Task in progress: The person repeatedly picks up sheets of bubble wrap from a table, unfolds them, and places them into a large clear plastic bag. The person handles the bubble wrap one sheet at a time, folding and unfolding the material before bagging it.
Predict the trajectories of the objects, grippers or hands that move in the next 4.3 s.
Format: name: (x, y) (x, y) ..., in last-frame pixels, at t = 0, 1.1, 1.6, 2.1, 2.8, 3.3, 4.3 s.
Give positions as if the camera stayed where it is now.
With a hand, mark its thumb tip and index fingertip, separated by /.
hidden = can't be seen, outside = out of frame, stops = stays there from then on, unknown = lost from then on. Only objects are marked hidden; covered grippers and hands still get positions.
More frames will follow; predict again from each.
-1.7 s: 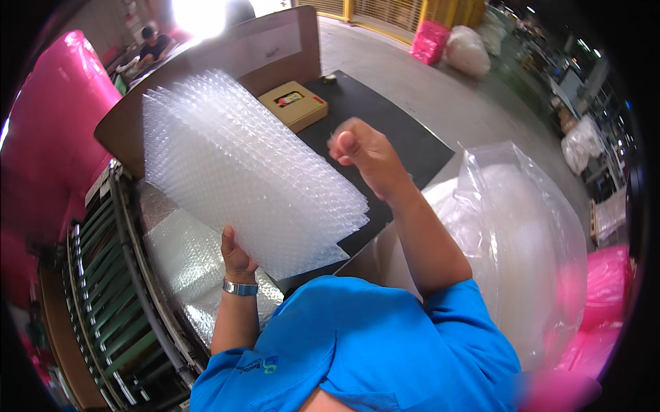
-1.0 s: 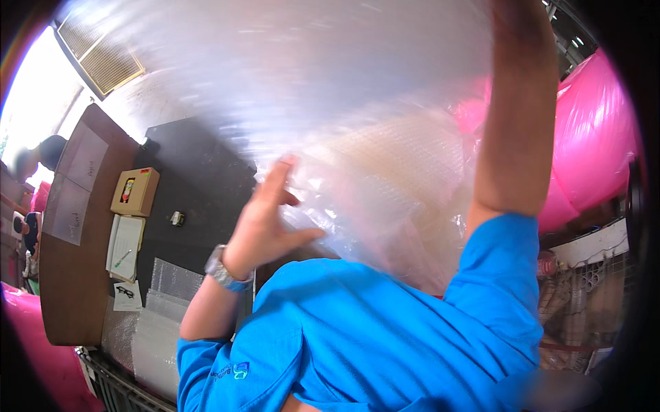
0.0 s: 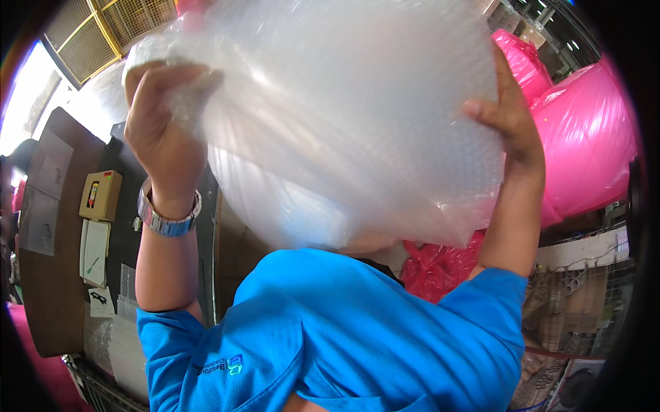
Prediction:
stack of bubble wrap sheets: (371, 103) (286, 102) (320, 96) (305, 54) (305, 54) hidden hidden
large clear plastic bag: (325, 154) (262, 141) (269, 126) (299, 93) (323, 114) (308, 159) (122, 221)
stack of bubble wrap sheets: (126, 340) (126, 340) (126, 340) (126, 340) (126, 340) (126, 340) (146, 353)
left hand: (211, 83)/(201, 74) (259, 120)/(231, 100) (255, 114)/(230, 86) (275, 101)/(249, 82) (282, 148)/(275, 108) (242, 226)/(245, 212) (141, 382)/(143, 391)
right hand: (462, 111)/(464, 31) (303, 87)/(292, 57) (296, 93)/(310, 74) (294, 104)/(296, 64) (323, 95)/(316, 83) (290, 141)/(290, 105) (148, 302)/(155, 301)

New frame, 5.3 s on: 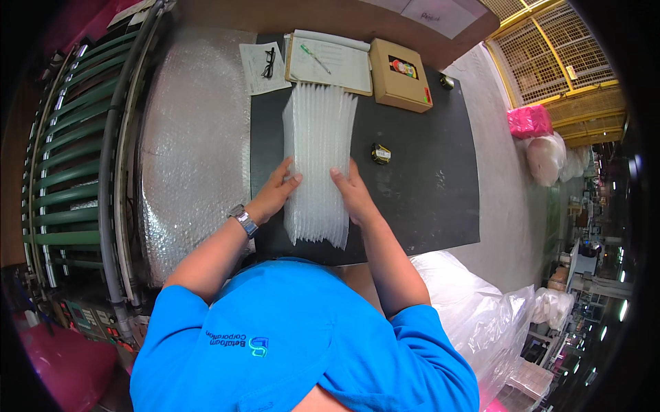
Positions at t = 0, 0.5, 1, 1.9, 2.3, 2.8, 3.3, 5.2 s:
stack of bubble wrap sheets: (318, 167) (340, 161) (316, 169) (349, 157) (336, 174) (349, 170) (388, 164) (400, 190)
left hand: (300, 175)/(292, 161) (293, 160)/(299, 136) (291, 187)/(292, 160) (302, 188)/(304, 181) (313, 182)/(310, 166) (344, 199)/(335, 175) (288, 155)/(298, 150) (308, 95)/(319, 115)
right hand: (340, 166)/(337, 155) (377, 163)/(357, 151) (335, 181)/(330, 174) (372, 184)/(357, 174) (360, 177)/(355, 173) (351, 192)/(384, 155) (428, 201)/(409, 184) (438, 245)/(441, 195)

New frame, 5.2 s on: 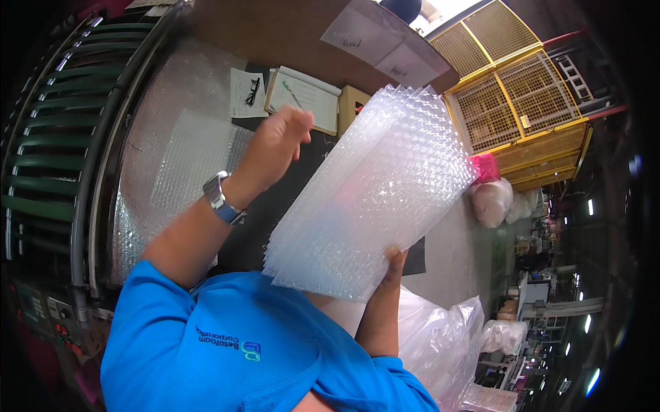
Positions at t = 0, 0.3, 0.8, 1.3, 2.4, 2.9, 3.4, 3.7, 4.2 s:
stack of bubble wrap sheets: (369, 194) (363, 192) (357, 197) (358, 198) (359, 202) (352, 203) (350, 205) (353, 209) (352, 196)
left hand: (311, 117)/(311, 135) (301, 124)/(306, 144) (350, 151)/(328, 159) (327, 141)/(317, 152) (280, 116)/(285, 133) (289, 124)/(287, 141) (304, 139)/(300, 148) (295, 122)/(293, 136) (299, 178)/(282, 189)
right hand: (394, 250)/(393, 215) (392, 251)/(385, 217) (395, 252)/(375, 220) (394, 250)/(374, 222) (396, 252)/(371, 225) (388, 253)/(367, 225) (394, 252)/(366, 221) (392, 253)/(366, 227) (392, 239)/(366, 216)

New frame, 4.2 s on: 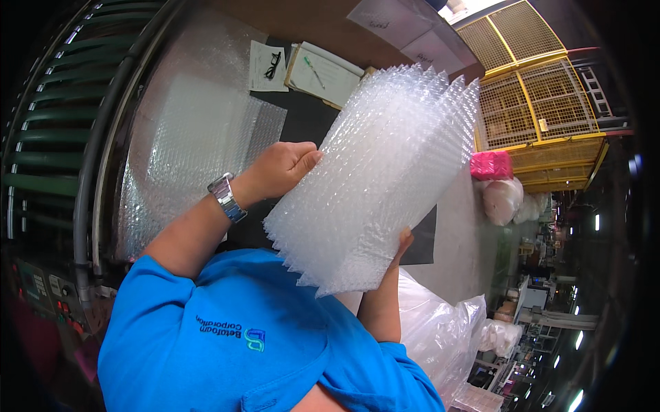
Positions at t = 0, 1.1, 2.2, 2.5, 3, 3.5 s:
stack of bubble wrap sheets: (373, 180) (400, 178) (389, 178) (395, 176) (397, 172) (388, 176)
left hand: (320, 158)/(302, 168) (269, 139)/(269, 157) (287, 166)/(282, 181) (280, 174)/(270, 195) (270, 157)/(272, 175) (295, 185)/(283, 198)
right hand: (410, 228)/(384, 202) (425, 234)/(404, 204) (420, 234)/(394, 202) (423, 238)/(401, 204) (420, 233)/(399, 196) (413, 235)/(392, 202)

